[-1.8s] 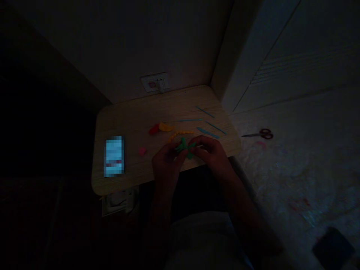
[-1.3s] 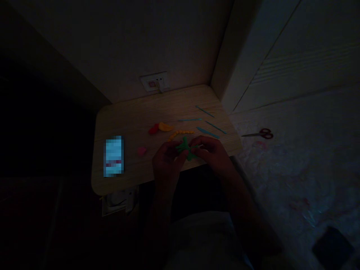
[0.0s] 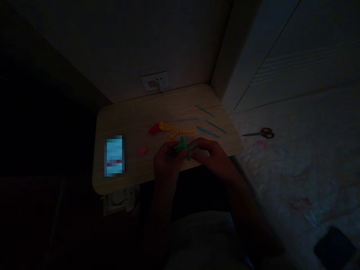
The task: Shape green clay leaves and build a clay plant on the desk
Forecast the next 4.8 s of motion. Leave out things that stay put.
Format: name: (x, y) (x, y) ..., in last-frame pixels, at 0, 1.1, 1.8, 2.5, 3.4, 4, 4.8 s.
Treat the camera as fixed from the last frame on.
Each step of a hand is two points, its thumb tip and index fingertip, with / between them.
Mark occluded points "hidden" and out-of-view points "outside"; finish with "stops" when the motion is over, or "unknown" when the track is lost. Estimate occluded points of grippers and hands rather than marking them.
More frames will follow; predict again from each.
green clay plant: (184, 147) (189, 146) (189, 149) (183, 149) (180, 154) (184, 155) (188, 155)
left hand: (188, 149)/(179, 145) (185, 148)/(179, 146) (186, 148)/(180, 147) (181, 147)/(172, 144) (177, 150)/(172, 145) (183, 149)/(178, 145) (189, 151)/(184, 146)
right hand: (187, 153)/(190, 154) (191, 151)/(196, 137) (192, 147)/(193, 139) (192, 148)/(193, 141) (195, 152)/(191, 151) (194, 147)/(195, 147) (193, 149)/(191, 145)

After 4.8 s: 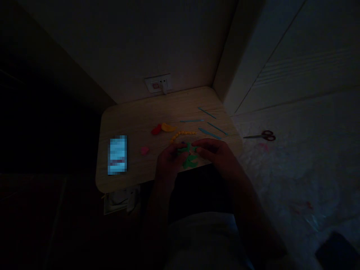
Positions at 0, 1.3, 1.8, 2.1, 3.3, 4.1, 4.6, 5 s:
green clay plant: (190, 155) (192, 156) (191, 156) (192, 156) (191, 155) (190, 156) (185, 153) (181, 152)
left hand: (190, 152)/(185, 147) (194, 153)/(188, 151) (192, 153)/(187, 151) (193, 153)/(186, 152) (190, 150)/(184, 150) (191, 151)/(186, 150) (190, 154)/(184, 148) (186, 152)/(178, 146)
right hand: (194, 150)/(192, 146) (192, 153)/(193, 147) (190, 152)/(194, 145) (190, 153)/(195, 145) (192, 148)/(192, 146) (190, 151)/(191, 153) (191, 148)/(192, 149) (189, 154)/(191, 153)

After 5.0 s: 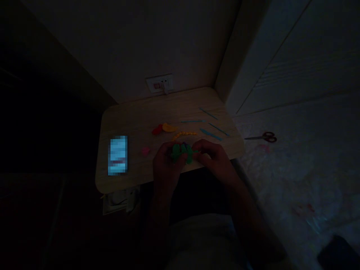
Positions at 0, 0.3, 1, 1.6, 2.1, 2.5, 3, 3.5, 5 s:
green clay plant: (182, 152) (184, 152) (182, 149) (177, 145) (172, 146) (173, 148) (178, 149) (187, 149) (202, 148)
left hand: (188, 153)/(180, 146) (188, 154)/(179, 145) (191, 155)/(179, 144) (187, 151)/(175, 144) (182, 150)/(171, 145) (183, 150)/(174, 144) (180, 148)/(176, 148) (179, 149)/(179, 147) (181, 172)/(179, 171)
right hand: (191, 154)/(192, 154) (190, 155)/(192, 153) (192, 151)/(193, 152) (190, 151)/(190, 152) (185, 150)/(186, 153) (188, 149)/(189, 152) (188, 149)/(190, 152) (197, 145)/(197, 145) (176, 167)/(179, 170)

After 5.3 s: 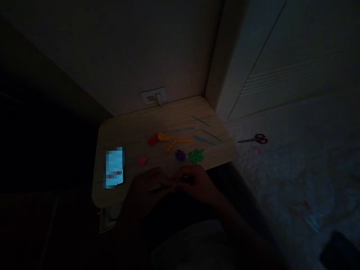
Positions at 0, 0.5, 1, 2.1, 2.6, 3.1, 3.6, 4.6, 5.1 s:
left hand: (176, 186)/(173, 187) (175, 183)/(171, 185) (166, 165)/(171, 165) (165, 165)/(168, 157) (187, 167)/(189, 159) (183, 169)/(185, 170) (167, 162)/(173, 163) (177, 171)/(175, 169) (175, 168)/(177, 168)
right hand: (171, 186)/(172, 183) (177, 176)/(179, 179) (211, 145)/(206, 148) (202, 150)/(200, 148) (184, 165)/(185, 167) (187, 165)/(184, 175) (190, 158)/(187, 162) (173, 168)/(175, 171) (173, 170)/(177, 171)

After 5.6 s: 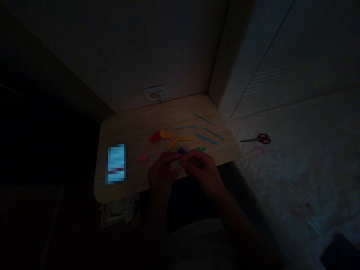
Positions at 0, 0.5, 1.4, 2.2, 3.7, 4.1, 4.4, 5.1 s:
small green clay lump: (165, 160) (165, 160) (167, 162) (175, 165) hidden hidden hidden (173, 154)
left hand: (183, 167)/(178, 158) (165, 160)/(165, 160) (165, 163)/(166, 159) (176, 167)/(168, 165) (175, 161)/(178, 153) (178, 165)/(180, 165) (175, 165)/(181, 165) (182, 167)/(182, 167)
right hand: (180, 164)/(183, 163) (182, 161)/(184, 159) (176, 163)/(174, 162) (175, 169)/(171, 167) (185, 158)/(183, 169) (182, 162)/(181, 177) (178, 167)/(179, 173) (182, 164)/(184, 179)

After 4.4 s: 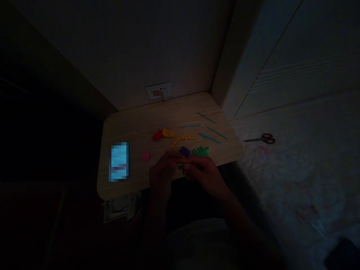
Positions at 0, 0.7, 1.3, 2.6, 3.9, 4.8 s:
left hand: (177, 163)/(183, 163) (184, 166)/(184, 166) (182, 161)/(179, 160) (180, 165)/(180, 167) stops
right hand: (180, 166)/(181, 172) (184, 162)/(186, 178) (181, 162)/(188, 164) (193, 155)/(197, 161) (181, 168)/(181, 174) (182, 168)/(182, 175)

